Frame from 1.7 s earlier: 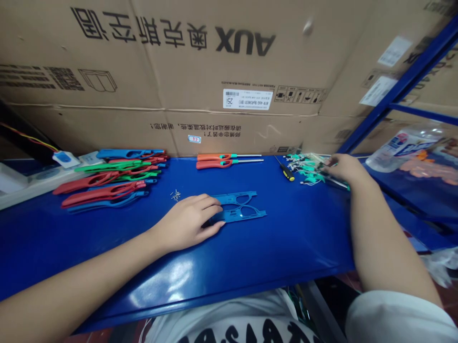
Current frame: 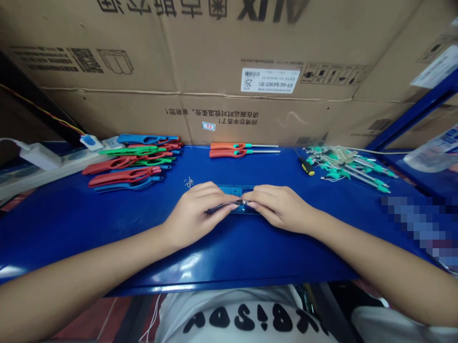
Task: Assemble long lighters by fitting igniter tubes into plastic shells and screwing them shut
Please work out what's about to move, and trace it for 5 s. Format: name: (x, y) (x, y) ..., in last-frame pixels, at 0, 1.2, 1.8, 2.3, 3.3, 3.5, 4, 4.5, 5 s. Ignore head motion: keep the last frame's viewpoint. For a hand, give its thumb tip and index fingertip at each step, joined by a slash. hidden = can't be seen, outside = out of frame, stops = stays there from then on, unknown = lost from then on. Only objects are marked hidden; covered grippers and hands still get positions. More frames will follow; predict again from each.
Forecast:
metal igniter tube with wires: (245, 202) (251, 202) (275, 189) (275, 187) (273, 199) (274, 199) (268, 201) (271, 206) (271, 206)
left hand: (234, 208)/(241, 202) (244, 224)/(247, 199) (237, 216)/(243, 199) (236, 218)/(245, 202) (234, 216)/(243, 207) (233, 210)/(241, 207) stops
right hand: (251, 205)/(241, 201) (251, 202)/(279, 210) (264, 192)/(288, 197) (263, 191)/(286, 197) (264, 204)/(285, 205) (265, 205)/(285, 205) (269, 201)/(276, 207) (278, 207)/(278, 208) (279, 206)/(282, 210)

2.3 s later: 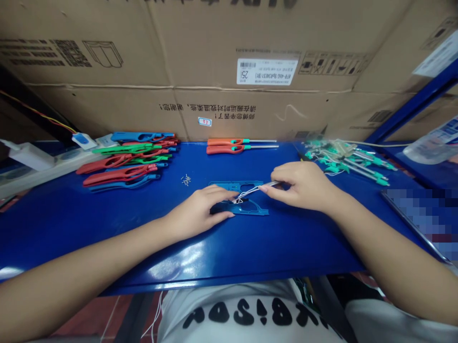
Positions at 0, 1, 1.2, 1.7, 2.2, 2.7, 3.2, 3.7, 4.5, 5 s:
metal igniter tube with wires: (273, 183) (272, 195) (272, 195) (266, 197) (269, 202) (269, 202) (263, 205) (257, 206) (256, 206) (261, 206)
left hand: (234, 214)/(243, 198) (232, 213)/(241, 203) (231, 207)/(239, 203) (230, 205)/(236, 204) (233, 205)/(238, 202) (233, 205)/(239, 203) (232, 204)/(239, 205) (231, 205)/(237, 205) (230, 219)/(233, 204) (223, 215)/(233, 202)
right hand: (261, 187)/(284, 192) (262, 200)/(284, 201) (263, 201)/(284, 201) (267, 197)/(274, 203) (276, 202)/(276, 203) (277, 202)/(280, 206) (260, 207)/(266, 202) (255, 207)/(254, 207) (255, 203)/(255, 204) (256, 213)/(256, 209)

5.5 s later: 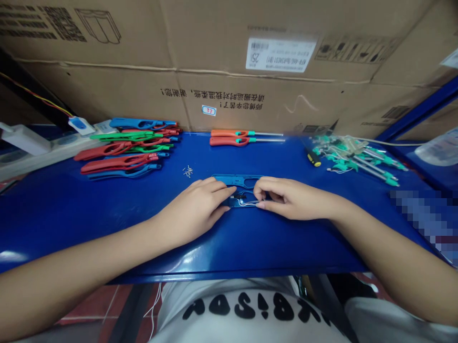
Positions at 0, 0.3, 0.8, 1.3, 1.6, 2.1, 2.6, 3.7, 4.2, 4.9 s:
metal igniter tube with wires: (263, 201) (267, 200) (261, 202) (266, 200) (266, 200) (267, 201) (264, 201) (264, 201) (264, 202) (280, 195)
left hand: (229, 206)/(239, 190) (230, 207)/(242, 198) (232, 207)/(237, 199) (234, 208)/(239, 200) (236, 207)/(243, 193) (235, 209)/(240, 201) (234, 209)/(248, 205) stops
right hand: (259, 206)/(261, 204) (260, 206)/(262, 205) (257, 201)/(265, 208) (253, 196)/(251, 198) (251, 195)/(250, 200) (258, 209)/(259, 204) (260, 204)/(259, 204) (259, 200)/(258, 202) (257, 200)/(259, 203) (295, 161)/(289, 160)

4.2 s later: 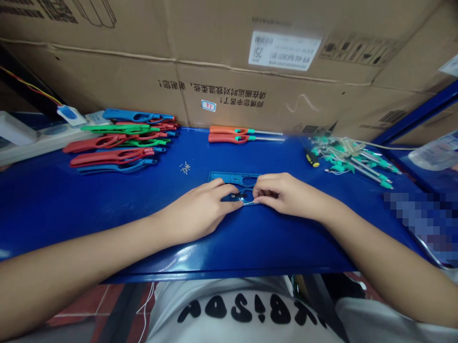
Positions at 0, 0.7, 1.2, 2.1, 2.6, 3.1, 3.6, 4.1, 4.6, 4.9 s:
metal igniter tube with wires: (263, 201) (280, 195) stops
green plastic trigger: hidden hidden hidden (284, 177) (279, 177) (274, 176) (258, 185) (249, 192) (248, 195) (248, 197)
left hand: (227, 209)/(244, 204) (227, 206)/(243, 202) (228, 210)/(245, 203) (236, 202)/(243, 202) (237, 201)/(241, 202) (238, 204)/(239, 206) (238, 200)/(243, 197) (240, 200)/(241, 201) (239, 206)/(239, 197) (235, 207)/(237, 196)
right hand: (256, 199)/(258, 202) (295, 161)/(289, 160) (334, 170)/(331, 168) (288, 178)/(280, 174) (277, 185)/(279, 173) (278, 181)/(283, 181) (267, 188)/(267, 189) (260, 192)/(259, 195) (259, 195)/(258, 198) (259, 197)/(258, 200)

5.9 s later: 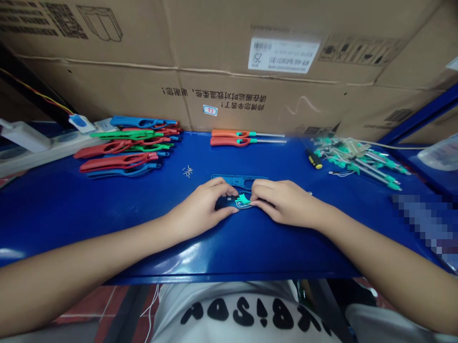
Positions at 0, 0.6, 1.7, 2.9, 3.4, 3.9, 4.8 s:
left hand: (236, 209)/(239, 198) (236, 208)/(238, 199) (235, 212)/(243, 198) (229, 206)/(234, 199) (230, 206)/(236, 198) (229, 207)/(238, 198) (236, 181)/(235, 191)
right hand: (252, 202)/(255, 204) (255, 202)/(254, 205) (257, 208)/(253, 209) (349, 159)/(344, 155) (349, 156)/(345, 154) unknown

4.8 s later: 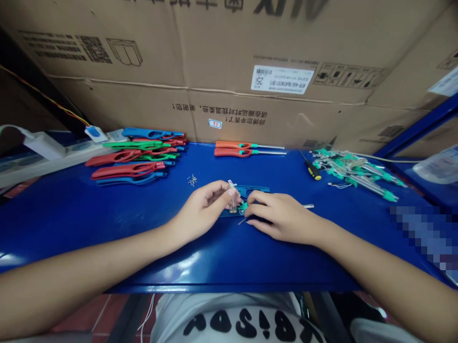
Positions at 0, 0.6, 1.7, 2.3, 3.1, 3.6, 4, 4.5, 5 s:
metal igniter tube with wires: (279, 209) (276, 209) (262, 210) (262, 211) (277, 209) (277, 209) (275, 211) (277, 209) (277, 208)
small translucent gas valve: (233, 196) (236, 198) (242, 204) stops
left hand: (240, 191)/(239, 200) (243, 198)/(240, 207) (245, 207)/(244, 215) (245, 207)/(247, 212) (245, 209)/(247, 214) (246, 208)/(246, 217) (248, 207)/(245, 217) (246, 207)/(240, 221) (245, 206)/(238, 222)
right hand: (251, 223)/(247, 219) (251, 202)/(255, 203) (251, 203)/(249, 205) (253, 206)/(253, 211) (250, 207)/(251, 211) (249, 208)/(250, 213) (251, 205)/(252, 207) stops

